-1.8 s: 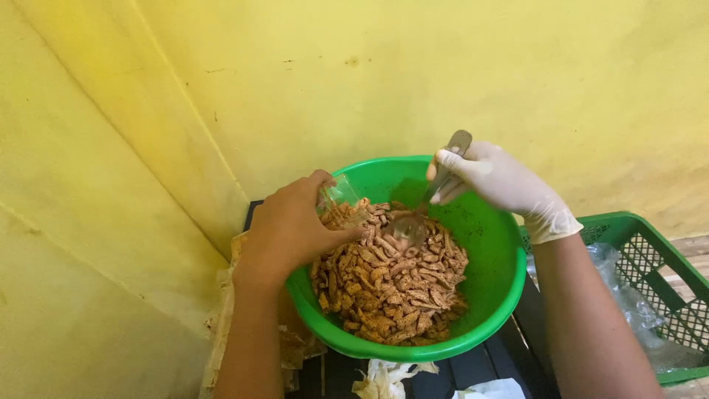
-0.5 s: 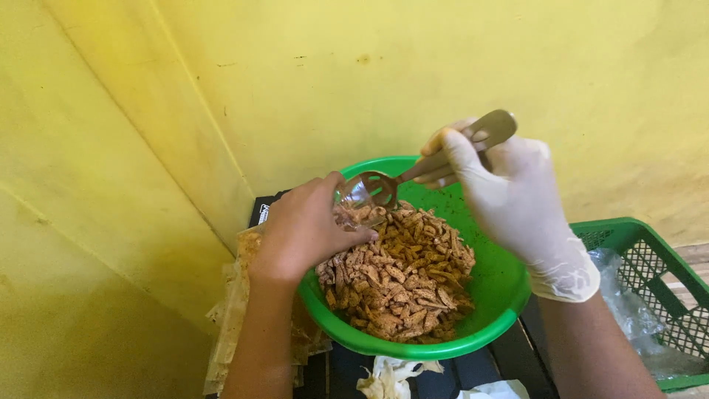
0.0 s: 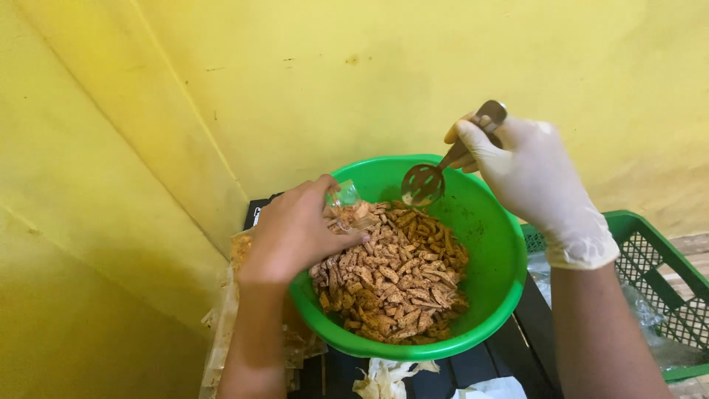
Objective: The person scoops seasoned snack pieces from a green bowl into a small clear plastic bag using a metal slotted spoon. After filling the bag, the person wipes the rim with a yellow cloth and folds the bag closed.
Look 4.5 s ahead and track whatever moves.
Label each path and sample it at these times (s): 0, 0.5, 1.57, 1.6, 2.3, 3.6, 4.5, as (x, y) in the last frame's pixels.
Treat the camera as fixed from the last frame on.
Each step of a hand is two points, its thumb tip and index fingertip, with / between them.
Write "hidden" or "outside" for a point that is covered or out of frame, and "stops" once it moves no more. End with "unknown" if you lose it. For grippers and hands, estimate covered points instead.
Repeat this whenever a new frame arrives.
metal slotted spoon: (450, 156) (428, 190) (452, 151) (447, 154) (440, 155) (444, 194) (419, 163)
left hand: (367, 239)/(337, 193) (366, 241)/(335, 193) (374, 254)/(340, 195) (374, 253)/(341, 196) (367, 242)/(338, 193) (373, 259)/(339, 199) (365, 246)/(339, 194)
right hand: (458, 130)/(451, 153) (432, 151)/(425, 182) (486, 103)/(467, 132) (481, 105)/(461, 135) (457, 121)/(442, 148) (467, 136)/(456, 165) (442, 124)/(421, 157)

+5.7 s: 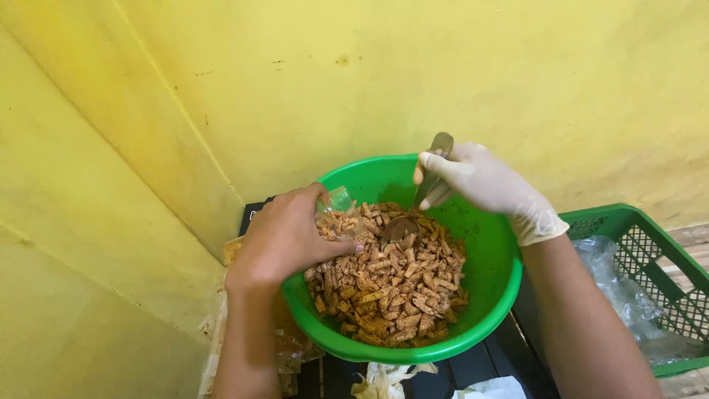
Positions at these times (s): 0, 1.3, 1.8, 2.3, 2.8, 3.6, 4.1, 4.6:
metal slotted spoon: (420, 195) (445, 153) (396, 168) (427, 159) (418, 190) (424, 209) (456, 155) (403, 174)
small clear plastic bag: (338, 217) (344, 223) (342, 215) (350, 220) (347, 223) (345, 223) (348, 228) (345, 221)
left hand: (364, 249)/(324, 204) (362, 261)/(329, 213) (366, 255)/(336, 195) (354, 254)/(332, 210) (355, 260)/(329, 202) (355, 257)/(333, 206) stops
right hand: (415, 157)/(412, 190) (480, 100)/(462, 135) (417, 128)/(404, 155) (449, 121)/(430, 155) (420, 155)/(424, 179) (422, 160)/(420, 194) (495, 99)/(480, 129) (419, 141)/(403, 171)

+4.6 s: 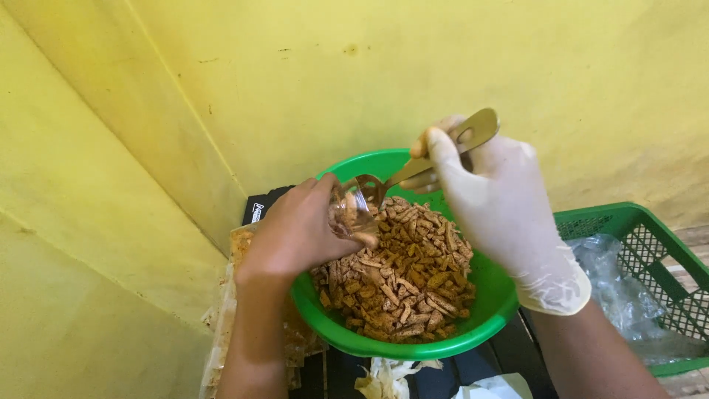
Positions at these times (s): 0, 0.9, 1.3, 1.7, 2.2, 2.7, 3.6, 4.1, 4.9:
metal slotted spoon: (414, 167) (424, 204) (440, 195) (441, 199) (437, 199) (461, 149) (416, 165) (437, 165) (437, 201)
right hand: (432, 133)/(413, 164) (414, 174)/(417, 202) (441, 157)/(438, 185) (437, 158)/(432, 189) (439, 154)/(433, 182) (503, 94)/(485, 123) (442, 123)/(426, 158) (460, 123)/(441, 167) (438, 176)/(424, 187)

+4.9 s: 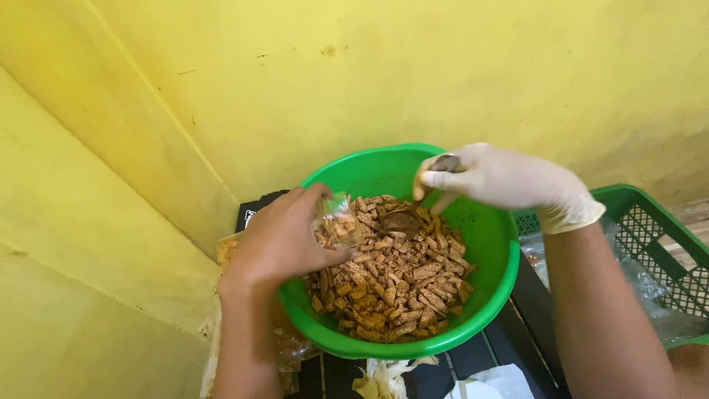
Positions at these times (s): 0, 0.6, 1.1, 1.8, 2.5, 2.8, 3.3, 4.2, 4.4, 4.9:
metal slotted spoon: (421, 199) (440, 195) (437, 202) (446, 170) (386, 174) (422, 159) (408, 193) (431, 198) (432, 195) (422, 197)
right hand: (420, 175)/(408, 186) (439, 153)/(429, 183) (434, 159)/(425, 181) (474, 114)/(464, 141) (400, 140)/(388, 174) (443, 121)/(428, 160) (405, 172)/(395, 185) (433, 166)/(429, 196) (436, 156)/(433, 187) (417, 155)/(410, 189)

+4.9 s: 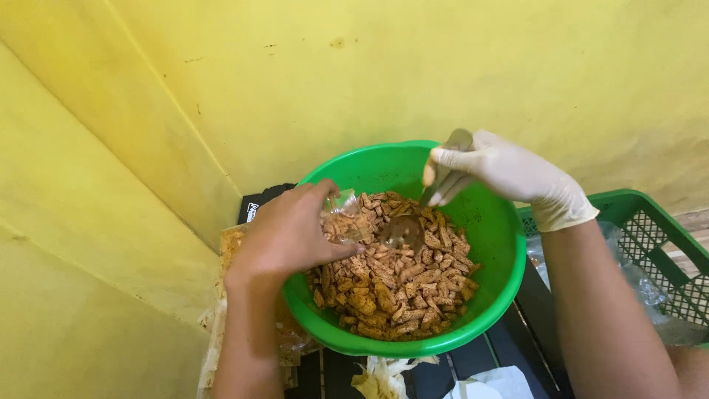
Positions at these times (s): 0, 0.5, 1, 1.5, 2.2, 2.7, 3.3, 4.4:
metal slotted spoon: (429, 194) (428, 197) (456, 152) (395, 179) (446, 163) (425, 202) (424, 201) (401, 176)
right hand: (425, 151)/(417, 186) (426, 153)/(423, 182) (496, 94)/(480, 122) (409, 145)/(399, 184) (450, 134)/(449, 159) (422, 167)/(416, 196) (435, 146)/(431, 177) (426, 136)/(415, 181)

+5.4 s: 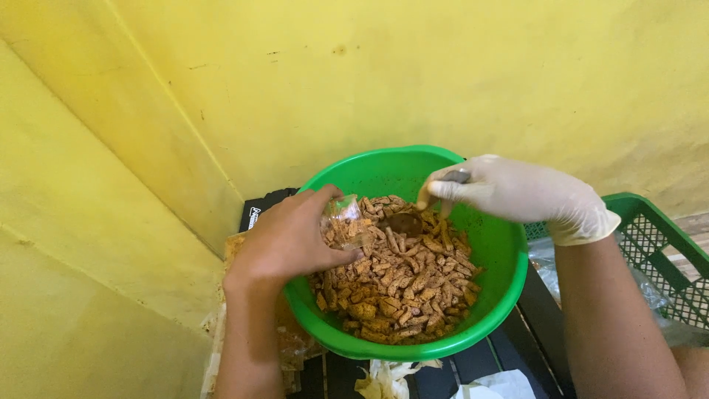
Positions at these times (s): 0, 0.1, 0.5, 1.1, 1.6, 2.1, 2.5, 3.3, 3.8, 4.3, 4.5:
metal slotted spoon: (428, 204) (436, 203) (442, 199) (428, 209) (460, 163) (400, 176) (440, 167) (428, 194) (425, 178) (428, 186) (426, 190)
small clear plastic bag: (345, 225) (345, 224) (347, 224) (344, 225) (348, 227) (341, 216) (342, 217) (276, 166) (287, 202) (253, 177) (292, 189)
left hand: (356, 259)/(341, 200) (359, 259)/(341, 200) (360, 260)/(340, 202) (357, 260)/(344, 201) (360, 267)/(343, 205) (369, 249)/(337, 188) (365, 249)/(337, 188) (324, 171)/(284, 127) (290, 156)/(280, 126) (301, 172)/(270, 135) (329, 204)/(303, 167)
right hand: (426, 180)/(414, 194) (439, 176)/(430, 207) (447, 157)/(447, 196) (421, 164)/(418, 200) (489, 109)/(475, 141) (420, 131)/(407, 170) (447, 137)/(440, 174) (422, 175)/(426, 190) (426, 151)/(428, 158) (426, 158)/(436, 181) (422, 162)/(424, 188)

